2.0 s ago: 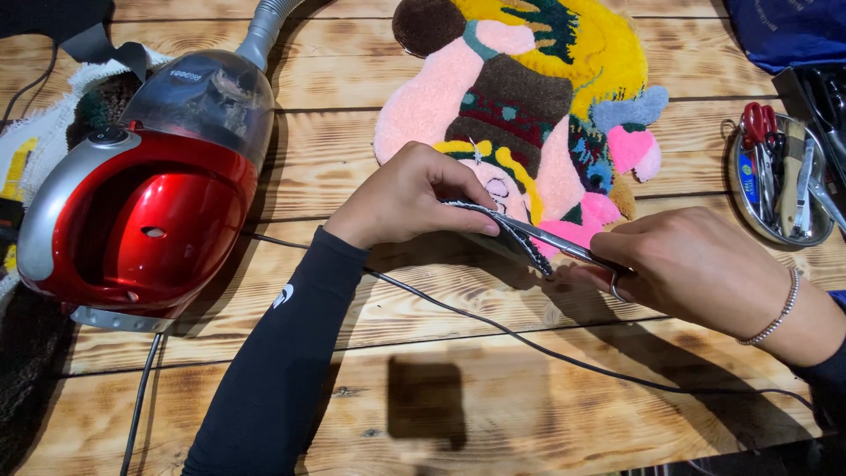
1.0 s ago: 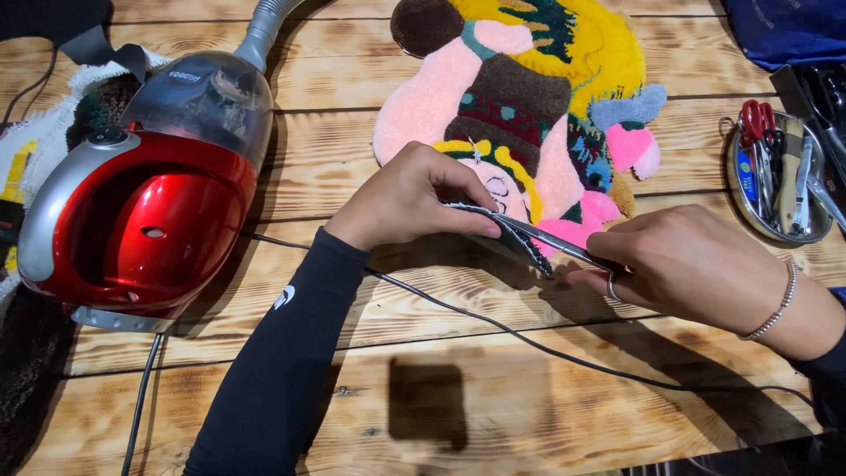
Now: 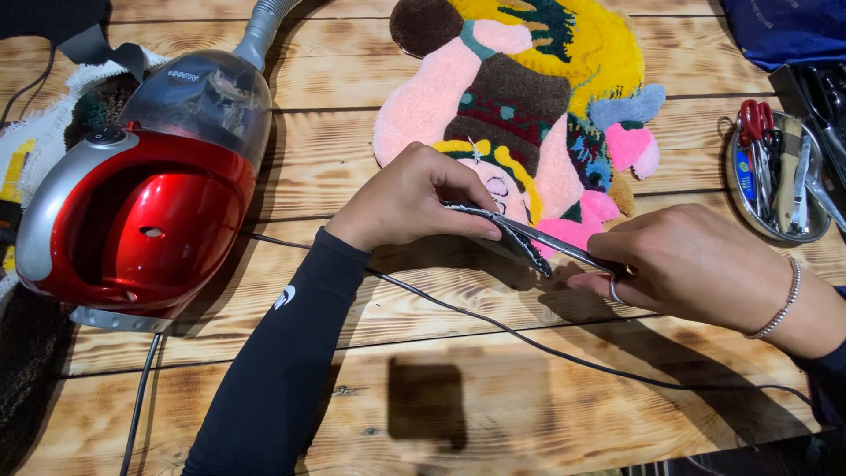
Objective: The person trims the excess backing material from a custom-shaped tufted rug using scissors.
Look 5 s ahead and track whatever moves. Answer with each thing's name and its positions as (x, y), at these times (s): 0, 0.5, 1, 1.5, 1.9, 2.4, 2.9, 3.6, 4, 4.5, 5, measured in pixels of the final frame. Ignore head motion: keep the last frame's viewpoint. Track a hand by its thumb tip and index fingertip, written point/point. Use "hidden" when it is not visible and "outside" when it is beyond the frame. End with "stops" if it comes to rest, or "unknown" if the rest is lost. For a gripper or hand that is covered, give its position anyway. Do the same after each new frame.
metal scissors: (558, 245) (557, 245) (555, 246) (555, 249) (554, 249) (557, 251) (532, 216) (570, 155) (599, 175) (616, 254) (606, 254)
colorful tufted cartoon rug: (517, 119) (518, 117) (517, 117) (519, 116) (518, 116) (519, 116) (522, 115) (535, 114) stops
left hand: (491, 234)/(490, 216) (496, 234)/(494, 196) (494, 240)/(485, 219) (493, 241)/(487, 219) (497, 245)/(486, 222) (496, 246)/(485, 225) (499, 239)/(487, 196) (500, 241)/(500, 216) (509, 240)/(528, 201) (512, 241)/(527, 212) (514, 243)/(525, 217)
right hand: (578, 290)/(613, 261) (578, 301)/(616, 265) (578, 296)/(611, 264) (578, 308)/(612, 271) (573, 302)/(610, 271) (577, 299)/(606, 274) (525, 279)/(521, 238) (545, 210)/(547, 215) (598, 235)/(627, 228) (645, 318)/(683, 280) (635, 317)/(700, 277)

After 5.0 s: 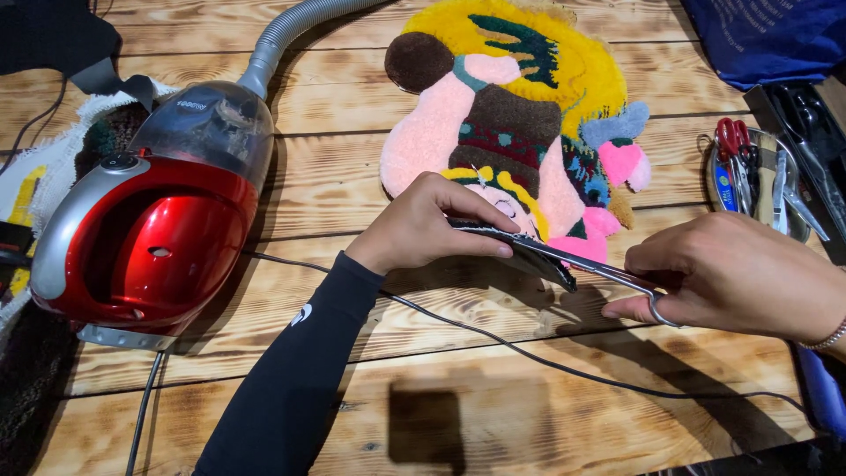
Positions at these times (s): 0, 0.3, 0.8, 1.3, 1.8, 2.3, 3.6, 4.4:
right hand: (618, 324)/(678, 284) (617, 324)/(676, 287) (611, 322)/(665, 289) (607, 320)/(659, 292) (599, 320)/(632, 297) (606, 328)/(660, 295) (604, 326)/(656, 296) (599, 323)/(625, 296)

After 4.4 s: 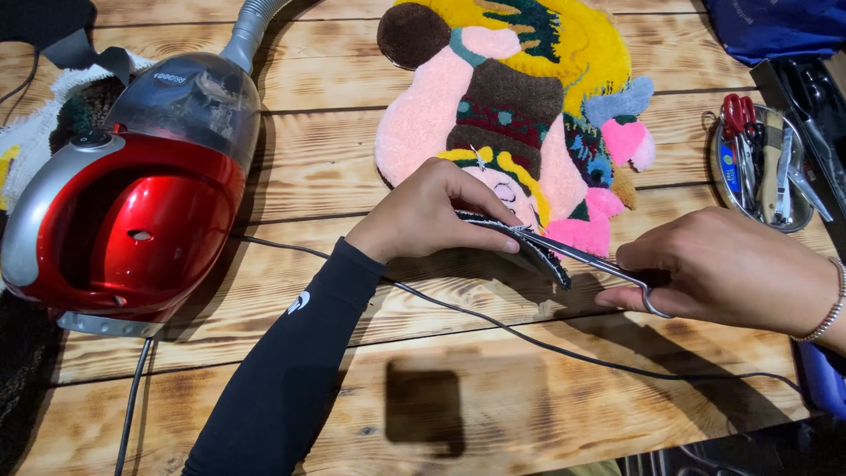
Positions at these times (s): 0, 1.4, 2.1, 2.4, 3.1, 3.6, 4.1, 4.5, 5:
right hand: (603, 312)/(630, 284) (612, 328)/(665, 303) (589, 332)/(637, 309) (599, 330)/(640, 308) (586, 311)/(613, 290) (592, 321)/(628, 291) (595, 310)/(636, 280) (591, 300)/(624, 278) (594, 315)/(632, 285)

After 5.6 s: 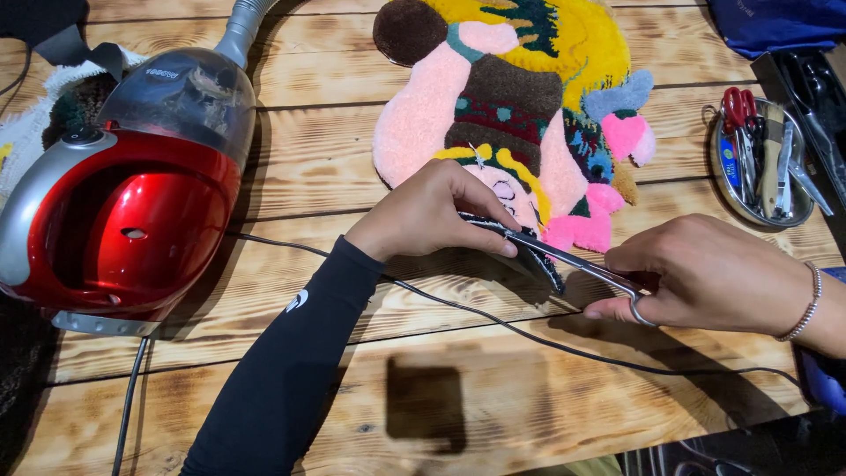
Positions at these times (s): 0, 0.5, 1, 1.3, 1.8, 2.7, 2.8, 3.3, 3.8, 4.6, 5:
right hand: (593, 326)/(610, 287) (595, 311)/(624, 270) (609, 301)/(644, 270) (602, 307)/(625, 270) (603, 299)/(636, 271) (603, 318)/(631, 278) (603, 318)/(637, 280) (607, 322)/(639, 286) (596, 314)/(629, 276) (601, 320)/(621, 275) (593, 312)/(623, 276)

